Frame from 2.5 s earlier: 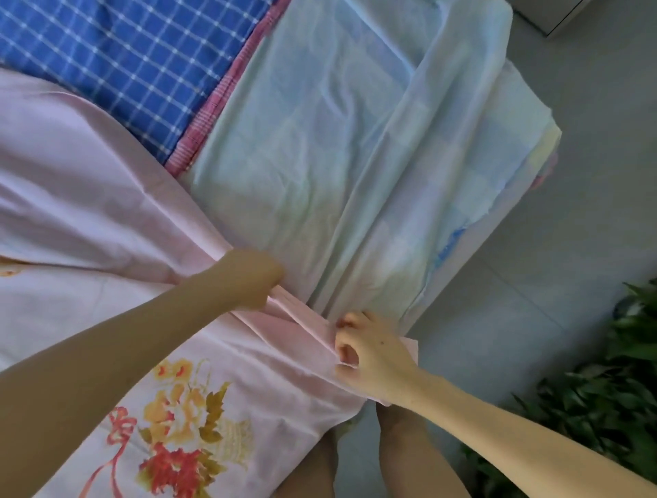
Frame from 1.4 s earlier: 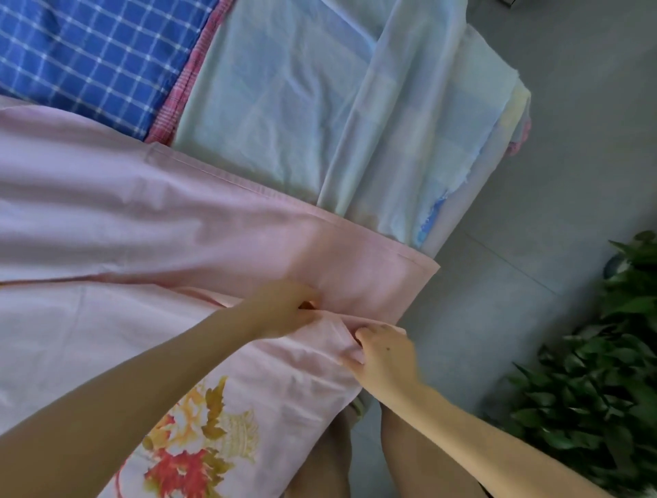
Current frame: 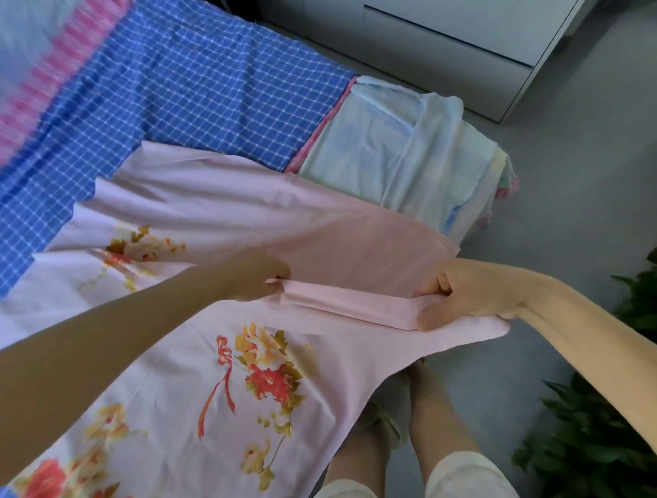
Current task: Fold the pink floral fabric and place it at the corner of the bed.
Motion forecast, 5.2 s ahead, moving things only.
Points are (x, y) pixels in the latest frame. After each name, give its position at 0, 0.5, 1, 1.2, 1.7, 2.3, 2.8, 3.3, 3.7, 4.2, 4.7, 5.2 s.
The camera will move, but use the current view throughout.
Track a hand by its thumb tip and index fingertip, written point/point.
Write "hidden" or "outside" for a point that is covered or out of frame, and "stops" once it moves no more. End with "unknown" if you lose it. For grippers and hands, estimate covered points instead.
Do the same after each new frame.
pink floral fabric: (226, 329) (214, 361) (202, 334) (239, 300) (285, 254) (277, 232) (228, 208) (182, 208) (139, 182) (134, 205) (118, 139) (141, 128)
left hand: (282, 284)/(281, 284) (132, 225)/(135, 228) outside/(10, 113) (113, 120)/(111, 113) (226, 148)/(217, 149) (242, 136)/(238, 140) (247, 153)/(231, 153) (142, 136)/(132, 136) (112, 130)/(107, 126) (96, 123)/(99, 126) (80, 7)/(84, 8) (116, 43)/(116, 44)
right hand: (408, 324)/(441, 323) (434, 327)/(458, 322) (472, 309)/(479, 308) (467, 263)/(473, 268) (467, 250)/(468, 252) (455, 225)/(452, 224) (256, 159)/(268, 150) (274, 148)/(269, 144) (207, 144)/(216, 142) (167, 154)/(171, 159) (129, 64)/(131, 70) (126, 54)/(120, 55)

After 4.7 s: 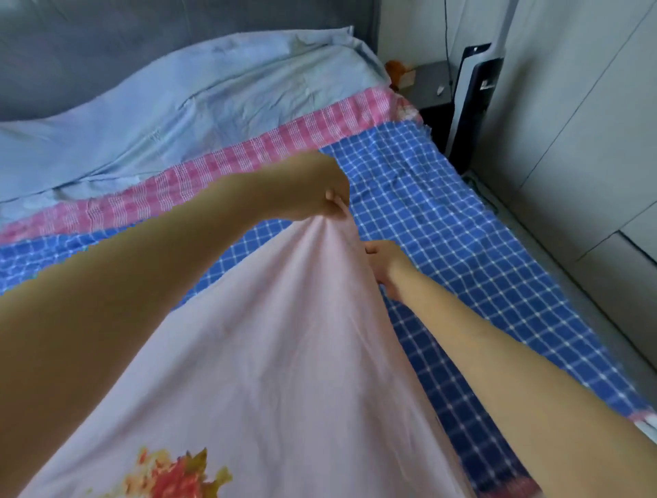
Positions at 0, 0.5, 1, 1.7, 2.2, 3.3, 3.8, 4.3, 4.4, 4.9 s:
pink floral fabric: (267, 390) (309, 393) (291, 463) hidden outside outside hidden hidden hidden hidden
left hand: (348, 205)/(349, 199) (355, 249)/(353, 245) (373, 260)/(368, 243) unknown
right hand: (348, 259)/(345, 266) (357, 265)/(347, 256) (367, 301)/(370, 309) outside outside outside unknown

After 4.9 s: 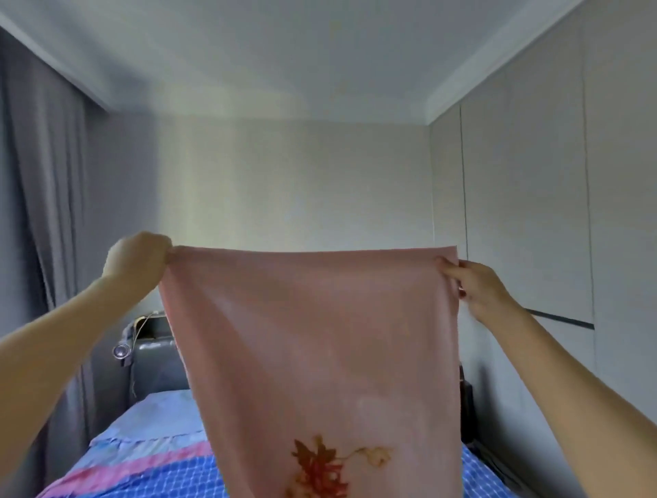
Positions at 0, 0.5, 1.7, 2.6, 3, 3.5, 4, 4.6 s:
pink floral fabric: (323, 370) (291, 304) (251, 388) outside outside outside outside outside
left hand: (158, 253)/(157, 262) (120, 199)/(121, 199) (103, 383)/(101, 387) unknown
right hand: (433, 267)/(432, 269) (411, 164)/(406, 169) (372, 332)/(365, 330) outside outside outside outside outside

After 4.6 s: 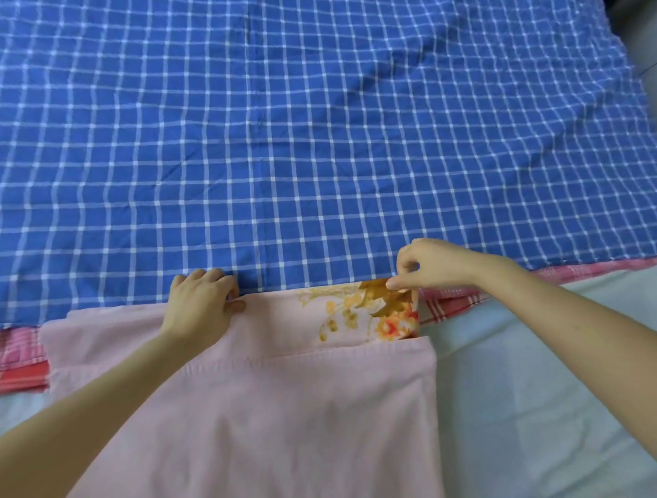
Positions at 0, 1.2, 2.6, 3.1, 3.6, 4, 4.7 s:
pink floral fabric: (262, 400) outside (226, 479) (244, 392) (249, 388) (164, 429) (171, 415)
left hand: (240, 297)/(228, 297) outside unknown
right hand: (383, 287)/(411, 288) (454, 315)/(468, 288) outside (413, 304)/(397, 307) (390, 390)/(395, 364) (217, 421)/(227, 328) (221, 462)/(234, 423)

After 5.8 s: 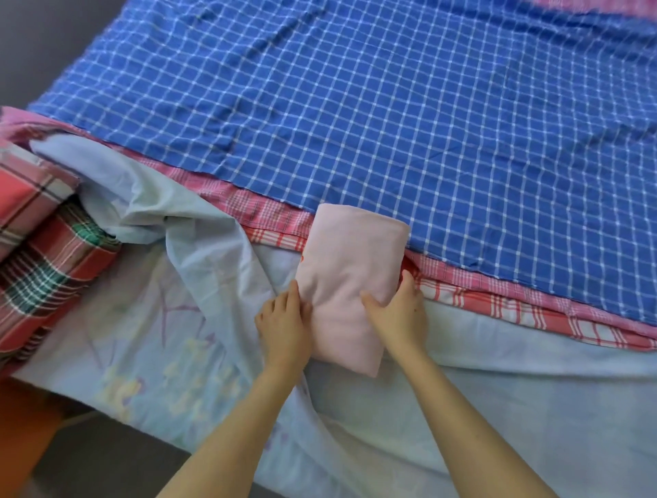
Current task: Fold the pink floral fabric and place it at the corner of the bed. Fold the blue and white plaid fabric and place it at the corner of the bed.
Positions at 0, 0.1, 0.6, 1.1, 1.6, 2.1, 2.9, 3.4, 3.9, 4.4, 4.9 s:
pink floral fabric: (349, 287) (350, 283) (351, 391) (347, 363) (177, 294) (104, 280) (127, 313) (113, 323) stops
blue and white plaid fabric: (390, 128) (390, 128) (390, 128) (390, 128) (390, 128) (390, 128) (390, 128) (390, 128) (257, 71) (259, 53) (430, 87)
left hand: (304, 307)/(296, 295) (302, 308)/(293, 297) (283, 404)/(270, 424) (260, 408)/(260, 458) outside outside outside outside (21, 113)/(17, 131) outside outside
right hand: (364, 292)/(400, 271) (353, 289)/(385, 282) (355, 449)/(353, 444) (421, 413)/(432, 405) (185, 339)/(204, 307) (16, 243)/(28, 228) (6, 215)/(41, 172) (37, 112)/(57, 116) (93, 121)/(92, 130) (54, 90)/(55, 95) (271, 95)/(273, 97)

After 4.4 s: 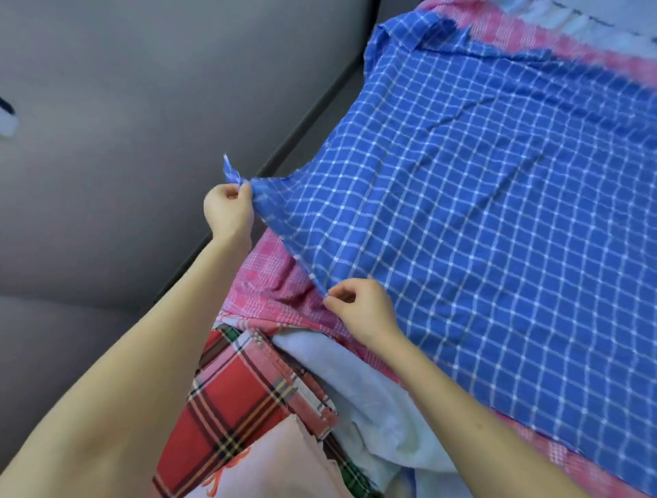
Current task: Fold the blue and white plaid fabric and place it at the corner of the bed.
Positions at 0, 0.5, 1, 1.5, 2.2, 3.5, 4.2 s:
blue and white plaid fabric: (503, 226) outside outside hidden hidden outside outside
left hand: (248, 186)/(252, 199) outside outside unknown
right hand: (325, 296)/(324, 301) outside outside unknown

